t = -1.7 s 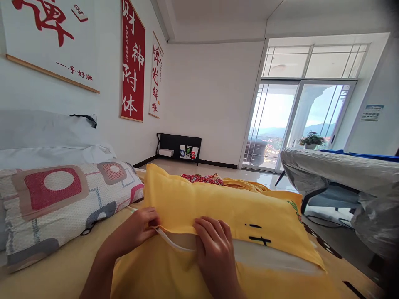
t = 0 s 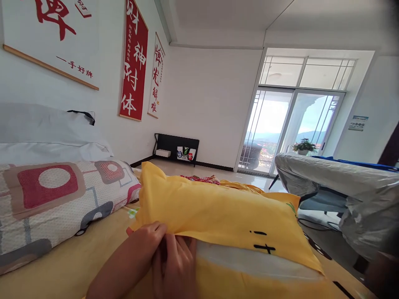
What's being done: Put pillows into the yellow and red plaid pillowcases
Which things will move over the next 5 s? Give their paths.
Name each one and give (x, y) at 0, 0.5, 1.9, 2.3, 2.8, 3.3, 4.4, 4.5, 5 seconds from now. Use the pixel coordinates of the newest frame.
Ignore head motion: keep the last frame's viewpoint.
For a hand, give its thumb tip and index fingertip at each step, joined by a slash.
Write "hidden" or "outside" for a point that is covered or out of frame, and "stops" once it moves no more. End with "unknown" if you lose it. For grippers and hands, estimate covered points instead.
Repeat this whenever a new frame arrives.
left hand: (154, 239)/(165, 247) (155, 240)/(159, 248) (151, 238)/(146, 237) (155, 240)/(147, 239) (158, 240)/(159, 249) (151, 246)/(153, 244) (154, 240)/(150, 252) (155, 240)/(151, 254) (156, 244)/(160, 252)
right hand: (162, 248)/(157, 246) (165, 247)/(159, 249) (215, 262)/(204, 239) (170, 253)/(161, 249) (166, 250)/(155, 247) (164, 250)/(159, 259) (173, 241)/(164, 248) (172, 242)/(164, 249) (172, 243)/(165, 254)

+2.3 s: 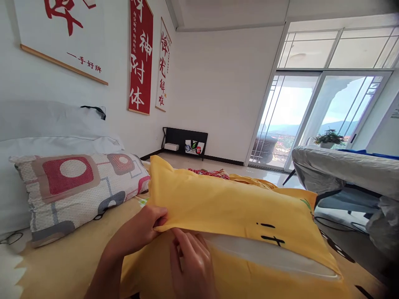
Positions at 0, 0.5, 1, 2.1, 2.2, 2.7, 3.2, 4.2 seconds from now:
left hand: (163, 228)/(156, 227) (166, 229)/(167, 237) (159, 234)/(162, 232) (163, 229)/(158, 239) (163, 229)/(159, 241) (164, 232)/(168, 240) (173, 211)/(165, 228) (171, 204)/(157, 213)
right hand: (177, 241)/(168, 237) (173, 239)/(163, 235) (171, 238)/(167, 246) (180, 231)/(172, 237) (180, 231)/(172, 238) (180, 233)/(173, 242) (178, 227)/(169, 236) (186, 221)/(182, 233)

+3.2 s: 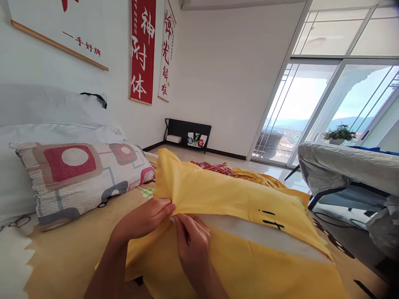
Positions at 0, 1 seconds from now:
left hand: (176, 204)/(168, 220) (175, 197)/(160, 205)
right hand: (182, 220)/(173, 228) (190, 215)/(186, 226)

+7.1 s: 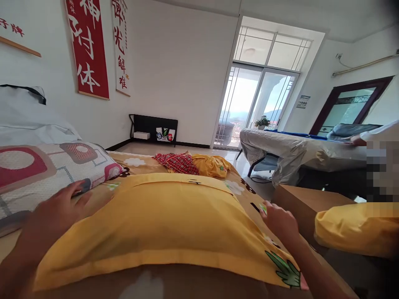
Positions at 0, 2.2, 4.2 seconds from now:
pillow in yellow rabbit pillowcase: (175, 223) (175, 246) (181, 210)
left hand: (89, 190)/(85, 184) (138, 167)/(142, 161) (130, 167)/(126, 159)
right hand: (262, 208)/(262, 207) (238, 186)/(233, 178) (261, 194)/(263, 190)

